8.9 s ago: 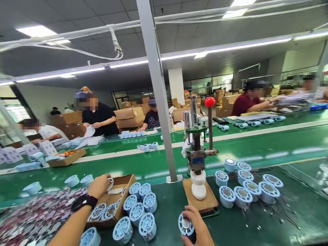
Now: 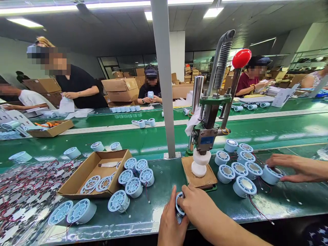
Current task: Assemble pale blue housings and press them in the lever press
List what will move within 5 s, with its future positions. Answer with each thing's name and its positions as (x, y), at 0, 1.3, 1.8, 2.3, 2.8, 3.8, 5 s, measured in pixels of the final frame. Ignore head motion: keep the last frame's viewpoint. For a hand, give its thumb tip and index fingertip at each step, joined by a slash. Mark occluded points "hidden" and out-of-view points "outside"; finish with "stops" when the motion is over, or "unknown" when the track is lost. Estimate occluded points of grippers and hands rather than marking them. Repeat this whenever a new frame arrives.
pale blue housing with metal disc: (180, 204) (184, 210) (182, 207) (185, 207) (189, 207) (179, 204) (180, 202)
pale blue slotted ring cover: hidden hidden hidden (85, 176) (168, 203) (180, 200) (180, 198)
left hand: (182, 215)/(175, 188) (187, 220)/(172, 188) (100, 175)/(104, 171) (91, 169)/(89, 170) (160, 200)/(160, 190) (182, 207)/(177, 192) (175, 206)/(175, 187)
right hand: (185, 205)/(181, 203) (180, 172)/(184, 188) (183, 215)/(176, 200) unknown

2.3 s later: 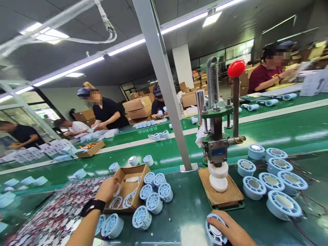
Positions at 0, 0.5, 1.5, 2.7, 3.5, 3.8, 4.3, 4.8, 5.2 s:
pale blue housing with metal disc: (210, 224) (214, 224) (203, 220) (203, 216) (200, 199) (209, 174) (327, 183) stops
pale blue slotted ring cover: (116, 188) (190, 217) (203, 217) (202, 214) (199, 197) (207, 172) hidden hidden hidden
pale blue round housing: (148, 161) (148, 161) (148, 161) (148, 161) (148, 161) (148, 161) (148, 161) (172, 158) (166, 181)
press lever with red knob: (236, 103) (236, 103) (236, 103) (236, 103) (236, 103) (231, 103) (238, 105) (250, 109) (231, 107)
left hand: (120, 182)/(119, 183) (181, 214)/(181, 203) (205, 224)/(198, 206) (198, 223)/(196, 200) (205, 203)/(198, 187) (217, 179)/(211, 164) (189, 171)/(188, 160) (178, 153)/(175, 150) (172, 170)/(169, 169)

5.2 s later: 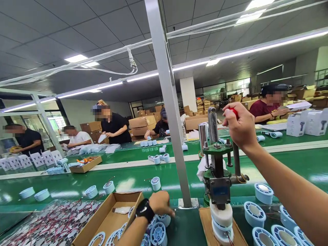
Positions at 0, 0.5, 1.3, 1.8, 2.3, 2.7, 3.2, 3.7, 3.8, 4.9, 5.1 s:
pale blue housing with metal disc: (156, 183) (167, 172) outside outside outside outside outside outside outside (203, 232) (216, 217)
pale blue round housing: (164, 218) (168, 211) stops
pale blue slotted ring cover: hidden hidden hidden (105, 231) outside outside outside outside outside (203, 227) (215, 213)
left hand: (172, 204)/(168, 202) (169, 171)/(166, 171) (128, 214)/(128, 211) (114, 219)/(112, 219) outside outside outside outside outside (210, 239)/(199, 217) (225, 224)/(215, 203)
right hand: (228, 112)/(224, 114) (247, 173)/(261, 149) unknown

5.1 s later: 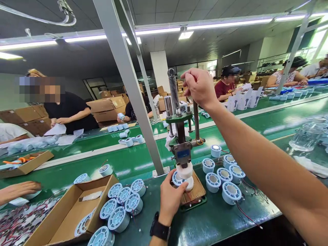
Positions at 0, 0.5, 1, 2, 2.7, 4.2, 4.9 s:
pale blue housing with metal disc: (179, 180) (186, 184) (186, 184) (186, 184) (250, 183) (245, 181) (245, 181)
pale blue slotted ring cover: (179, 177) hidden hidden hidden (250, 180) (246, 178) (246, 178)
pale blue housing with metal disc: (106, 170) (106, 170) (106, 170) (164, 213) (163, 219) (162, 226) (164, 220)
press lever with red knob: (196, 113) (200, 115) (205, 119) (195, 112) stops
left hand: (186, 183)/(179, 170) (178, 189)/(170, 171) (139, 160)/(136, 156) (156, 229)/(174, 213) (165, 231)/(154, 203) (174, 240)/(157, 206) (177, 239)/(155, 203)

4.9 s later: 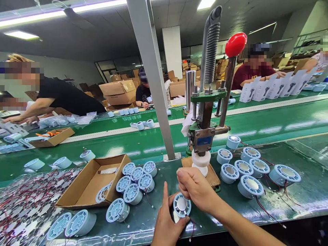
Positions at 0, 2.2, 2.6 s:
left hand: (186, 217)/(165, 183) (106, 189)/(103, 188) (111, 188)/(108, 186)

